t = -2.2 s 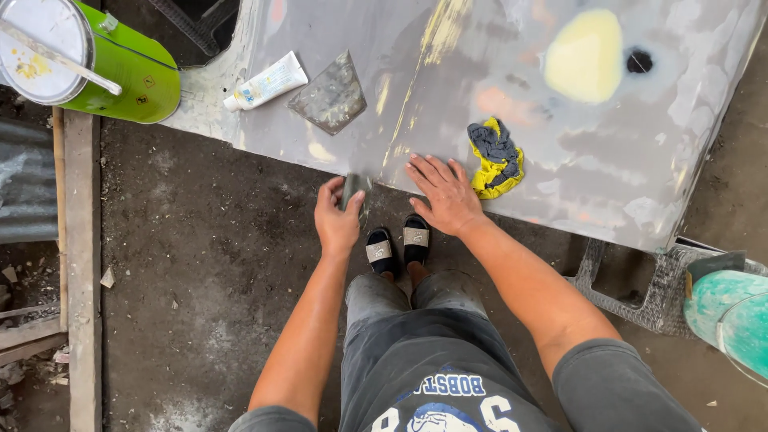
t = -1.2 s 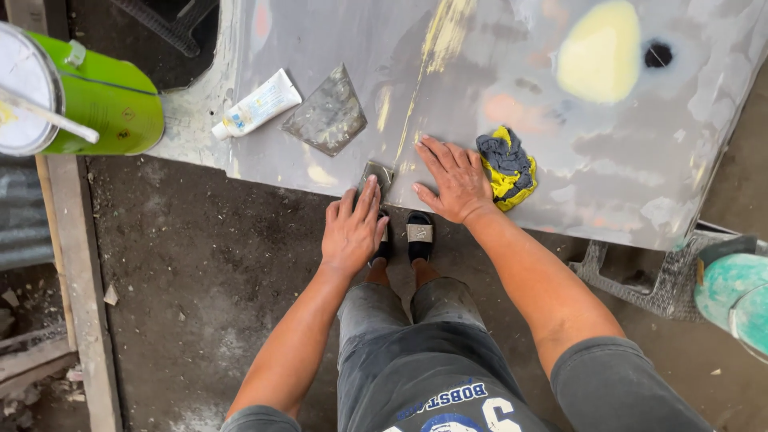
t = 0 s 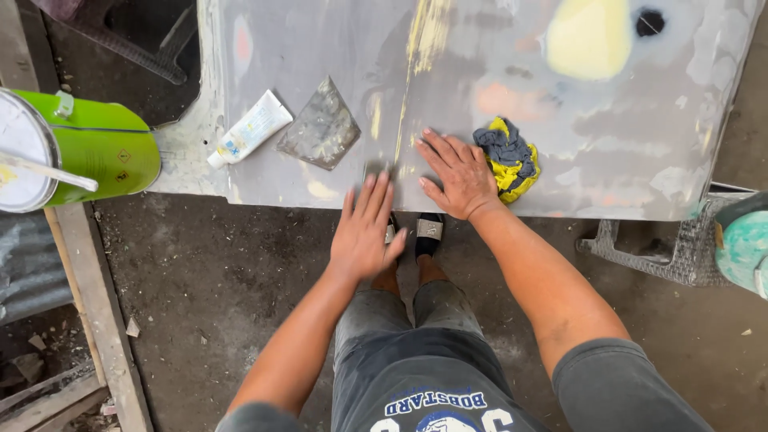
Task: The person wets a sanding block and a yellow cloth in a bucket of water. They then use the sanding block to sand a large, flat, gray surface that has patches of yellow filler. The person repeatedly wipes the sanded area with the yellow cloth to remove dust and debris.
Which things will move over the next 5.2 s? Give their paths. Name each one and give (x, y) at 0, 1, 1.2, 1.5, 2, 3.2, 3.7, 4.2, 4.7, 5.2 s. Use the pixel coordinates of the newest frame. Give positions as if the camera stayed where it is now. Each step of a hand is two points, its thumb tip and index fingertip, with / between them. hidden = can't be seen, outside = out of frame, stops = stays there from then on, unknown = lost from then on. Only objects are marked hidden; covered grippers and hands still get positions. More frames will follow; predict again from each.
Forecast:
small dark sanding block: (378, 178) (381, 174) (384, 154) (379, 165) (379, 147) (379, 186) (377, 185) (381, 179) (380, 168) (385, 156)
yellow and gray cloth: (508, 160) (508, 160) (508, 160) (508, 160) (497, 138) (473, 128) stops
left hand: (402, 233)/(386, 186) (407, 230)/(389, 181) (407, 208)/(391, 160) (407, 223)/(387, 173) (404, 206)/(386, 155) (406, 237)/(388, 188) (406, 238)/(387, 187) (408, 239)/(388, 187) (406, 229)/(388, 176) (414, 219)/(394, 165)
right hand: (424, 182)/(420, 141) (423, 181)/(420, 140) (424, 180)/(421, 139) (423, 178)/(421, 139) (470, 155)/(489, 120) (455, 142)/(465, 114) stops

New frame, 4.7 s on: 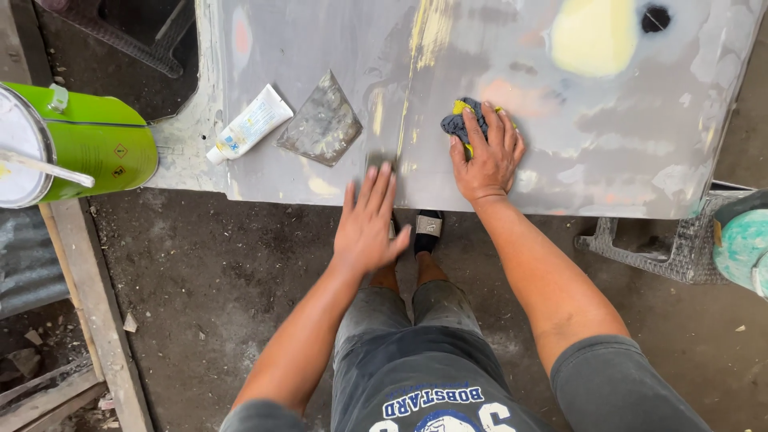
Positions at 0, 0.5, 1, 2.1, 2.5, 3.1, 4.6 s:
small dark sanding block: (380, 168) (386, 155) (386, 145) (392, 81) (387, 21) outside (381, 47)
yellow and gray cloth: (475, 126) (474, 128) (475, 128) (467, 106) (447, 25) (453, 14) (452, 15)
left hand: (407, 229)/(388, 176) (415, 219)/(394, 164) (416, 207)/(395, 152) (421, 151)/(403, 91) (416, 96)/(400, 30) (419, 38)/outside (389, 108)/(390, 55)
right hand: (455, 140)/(465, 112) (455, 140)/(465, 112) (454, 142)/(465, 114) (448, 125)/(456, 94) (433, 52)/(436, 19) (438, 45)/(441, 10) (435, 45)/(438, 12)

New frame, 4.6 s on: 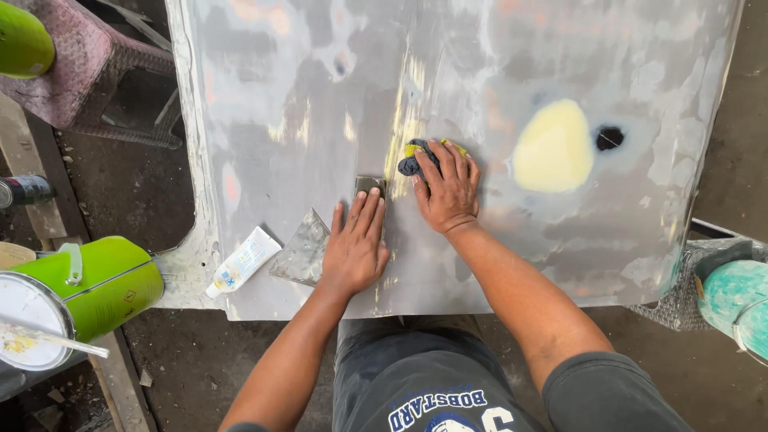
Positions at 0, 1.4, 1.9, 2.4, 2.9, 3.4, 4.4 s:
small dark sanding block: (370, 190) (382, 99) (378, 146) (366, 184) (371, 176) (379, 137) (343, 67)
left hand: (381, 243)/(378, 196) (401, 157)/(393, 108) (388, 204)/(387, 156) (378, 233)/(374, 189) (381, 227)/(378, 181) (389, 200)/(388, 152) (365, 130)/(354, 82)

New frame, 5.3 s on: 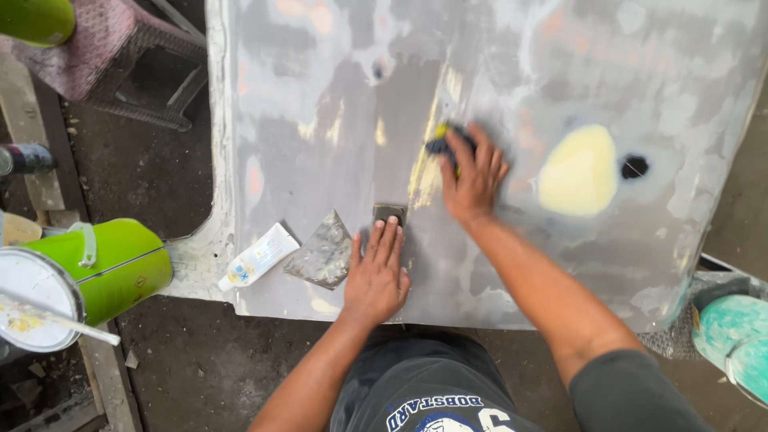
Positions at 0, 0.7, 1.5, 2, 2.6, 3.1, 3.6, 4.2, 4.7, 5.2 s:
small dark sanding block: (389, 217) (390, 235) (408, 219) (397, 259) (384, 304) (394, 298) (346, 274) (359, 285) (363, 293) (405, 291)
yellow and gray cloth: (456, 148) (403, 202) (486, 279) (493, 288) (493, 288) (493, 288) (493, 288) (380, 179) (424, 256) (492, 263)
stack of stained metal putty scrapers: (324, 253) (324, 253) (353, 268) (344, 273) (350, 257) (328, 180) (318, 167) stops
left hand: (403, 270)/(397, 227) (403, 286)/(397, 247) (429, 274)/(415, 226) (396, 339)/(396, 299) (382, 353)/(394, 315) (386, 352)/(398, 312) (372, 324)/(356, 284) (387, 337)/(367, 296) (395, 337)/(371, 299) (421, 340)/(410, 292)
right hand: (442, 159)/(450, 134) (404, 216)/(391, 195) (465, 279)/(469, 255) (361, 298)/(356, 260) (364, 282)/(366, 243) (357, 200)/(347, 179) (430, 228)/(448, 204) (375, 173)/(371, 151) (424, 246)/(415, 241) (470, 259)/(480, 237)

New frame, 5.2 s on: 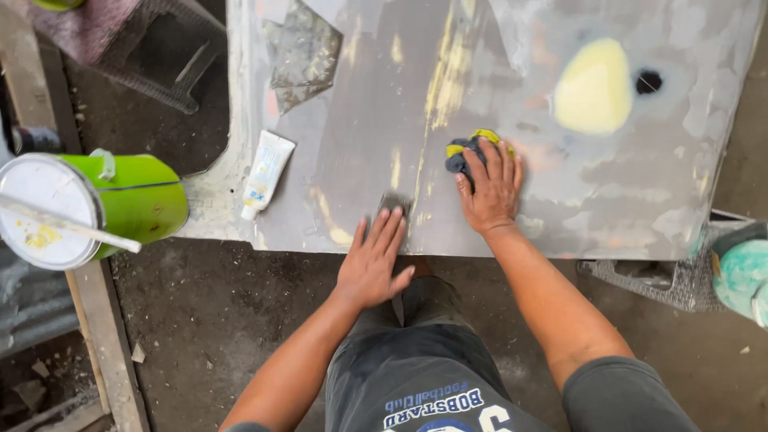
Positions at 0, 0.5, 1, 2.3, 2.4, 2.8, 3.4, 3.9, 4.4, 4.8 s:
small dark sanding block: (394, 208) (409, 194) (407, 196) (397, 215) (396, 164) (400, 225) (342, 176) (364, 167) (315, 215) (333, 223)
yellow and gray cloth: (476, 155) (491, 151) (492, 152) (490, 152) (489, 152) (491, 153) (457, 173) stops
left hand: (411, 260)/(399, 209) (428, 256)/(413, 205) (426, 261)/(412, 208) (411, 271)/(401, 223) (415, 224)/(402, 173) (411, 288)/(400, 237) (382, 225)/(353, 179) (403, 230)/(379, 177) (365, 262)/(328, 219) (366, 273)/(340, 228)
right hand: (460, 177)/(467, 150) (465, 172)/(479, 143) (465, 172)/(478, 143) (464, 172)/(477, 143) (464, 173)/(477, 143) (466, 171)/(479, 143) (439, 192)/(444, 164) stops

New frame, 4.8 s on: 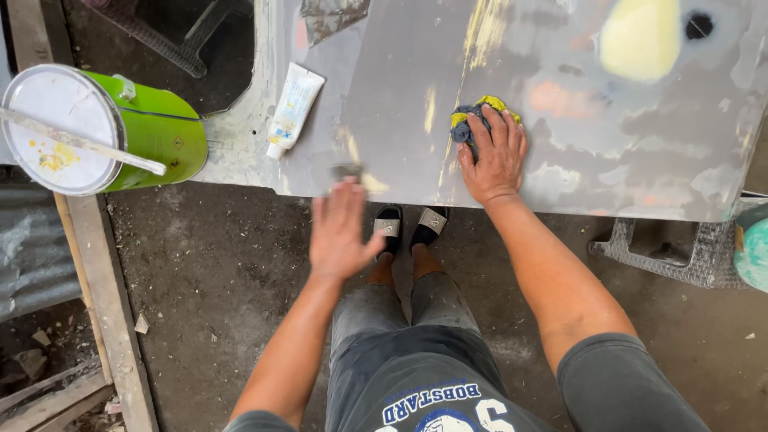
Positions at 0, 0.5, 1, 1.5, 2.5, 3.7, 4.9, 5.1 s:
small dark sanding block: (348, 178) (349, 184) (354, 179) (357, 173) (355, 178) (389, 193) (294, 175) (405, 185)
yellow and gray cloth: (482, 124) (474, 129) (459, 160) (461, 160) (456, 165) stops
left hand: (380, 232)/(355, 182) (377, 240)/(356, 188) (391, 240)/(370, 186) (390, 239)/(374, 183) (389, 234)/(362, 182) (434, 243)/(399, 198) (373, 206)/(323, 173) (437, 243)/(404, 190)
right hand: (463, 148)/(471, 116) (453, 148)/(465, 121) (448, 182)/(452, 157) (449, 181)/(453, 154) (452, 188)/(448, 163) stops

